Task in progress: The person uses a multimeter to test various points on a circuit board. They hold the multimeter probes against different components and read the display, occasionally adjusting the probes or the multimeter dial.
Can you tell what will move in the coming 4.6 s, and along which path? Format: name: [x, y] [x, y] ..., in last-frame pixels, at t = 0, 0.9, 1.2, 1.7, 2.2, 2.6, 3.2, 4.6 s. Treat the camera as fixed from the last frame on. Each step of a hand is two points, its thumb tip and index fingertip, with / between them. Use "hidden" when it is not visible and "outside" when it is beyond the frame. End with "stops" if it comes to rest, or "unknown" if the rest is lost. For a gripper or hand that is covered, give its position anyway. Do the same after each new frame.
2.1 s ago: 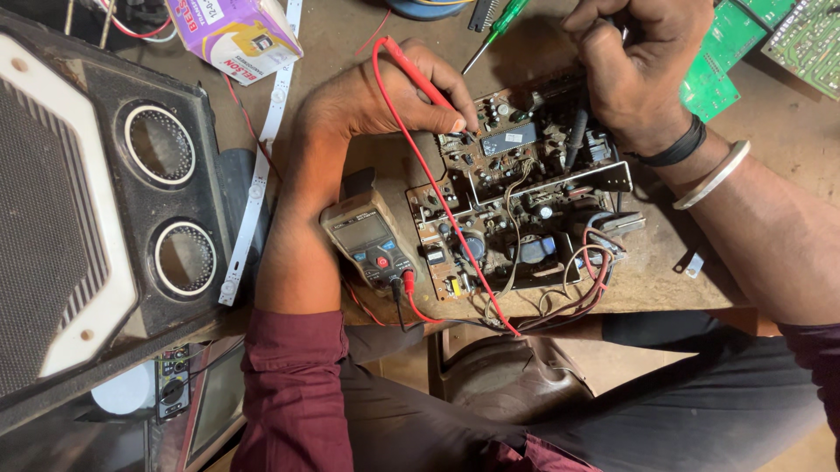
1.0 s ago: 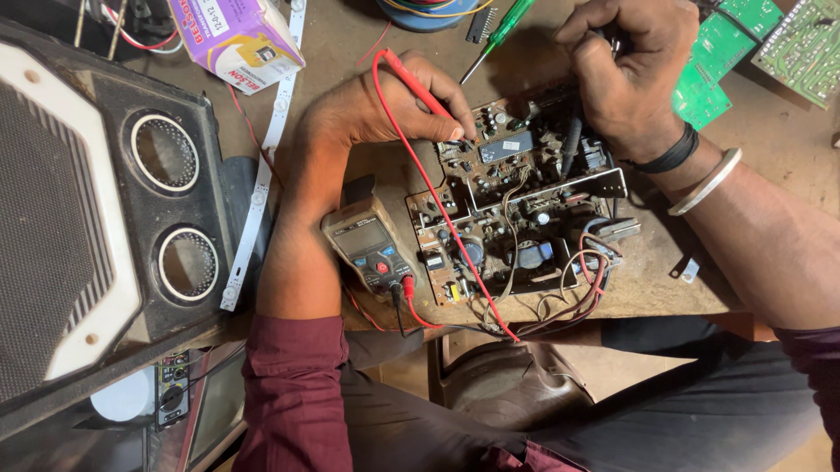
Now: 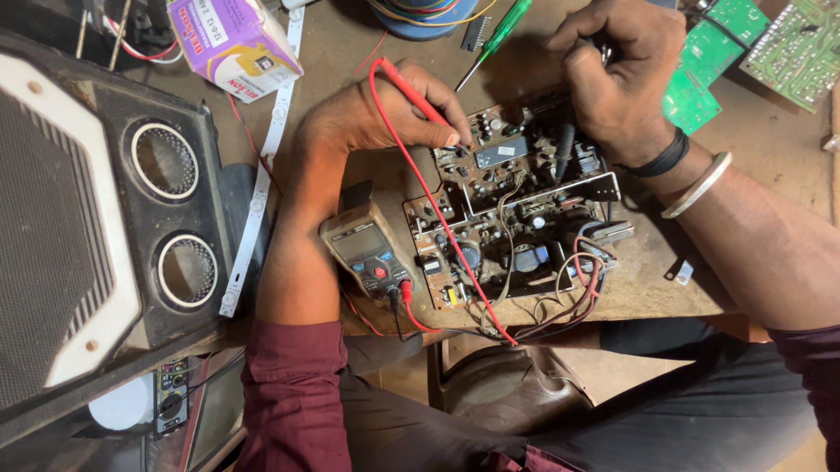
black multimeter probe: [567, 139] [611, 152] [595, 143] [572, 131] [570, 130] stops
left hand: [455, 146]/[468, 140] [456, 126]/[468, 123] [467, 130]/[478, 124] [458, 135]/[470, 130] [454, 138]/[469, 133] [454, 138]/[468, 135] [453, 136]/[467, 134] [447, 136]/[464, 131]
right hand: [591, 44]/[566, 48] [623, 46]/[613, 35] [607, 45]/[594, 37] [595, 34]/[572, 37] [585, 28]/[572, 42] [587, 27]/[568, 43] [598, 36]/[565, 42] [598, 31]/[564, 40]

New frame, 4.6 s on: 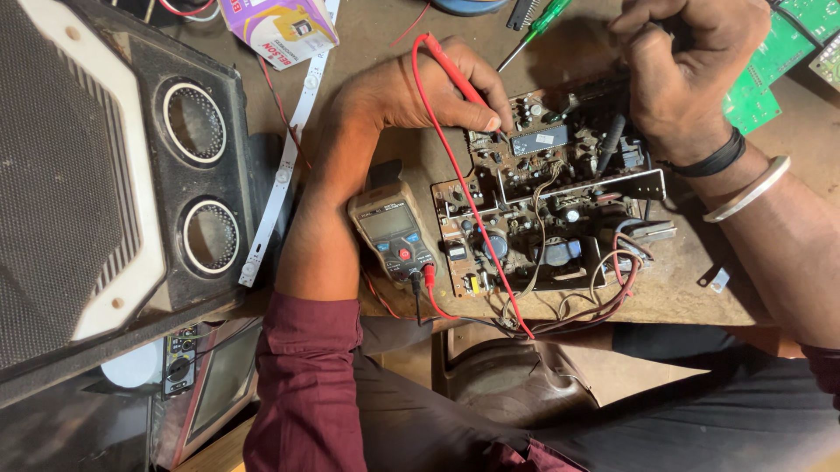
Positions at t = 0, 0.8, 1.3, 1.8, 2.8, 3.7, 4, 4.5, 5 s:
right hand: [663, 30]/[626, 37] [661, 29]/[625, 40] [657, 30]/[626, 38] [650, 25]/[639, 36] [657, 21]/[646, 36] [650, 28]/[640, 38] [648, 20]/[638, 36] [643, 21]/[633, 34] [644, 21]/[622, 36]

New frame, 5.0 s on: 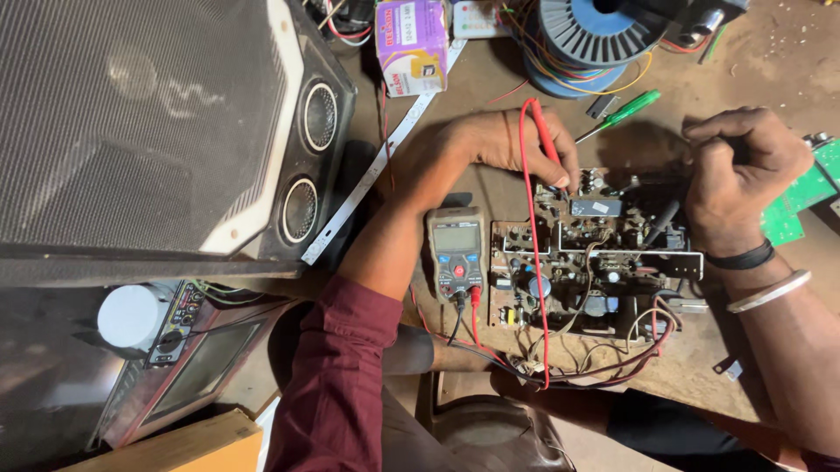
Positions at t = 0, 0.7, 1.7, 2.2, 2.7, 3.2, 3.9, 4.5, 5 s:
left hand: [560, 188]/[573, 189] [558, 187]/[571, 188] [568, 182]/[581, 182] [570, 185]/[584, 181] [569, 186]/[585, 183] [574, 178]/[589, 178] [566, 182]/[576, 186] stops

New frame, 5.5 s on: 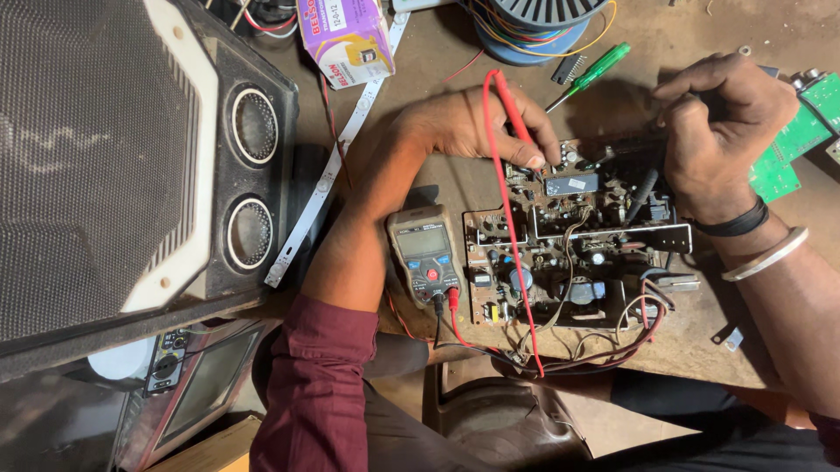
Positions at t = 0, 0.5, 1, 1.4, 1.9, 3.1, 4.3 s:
red multimeter probe: [517, 121] [531, 117] [536, 126] [535, 125] [537, 123] [531, 128] [520, 123]
black multimeter probe: [647, 184] [646, 183] [648, 182] [648, 184] [649, 182] [642, 184] [684, 216]
left hand: [538, 170]/[552, 159] [536, 165]/[548, 154] [540, 176]/[554, 163] [536, 177]/[547, 164] [541, 173]/[551, 167] [535, 176]/[544, 172] [518, 161]/[526, 161]
right hand: [694, 93]/[668, 102] [695, 92]/[668, 102] [695, 89]/[670, 101] [697, 92]/[671, 103] [693, 90]/[669, 101] [691, 95]/[663, 105] [712, 126]/[704, 113]

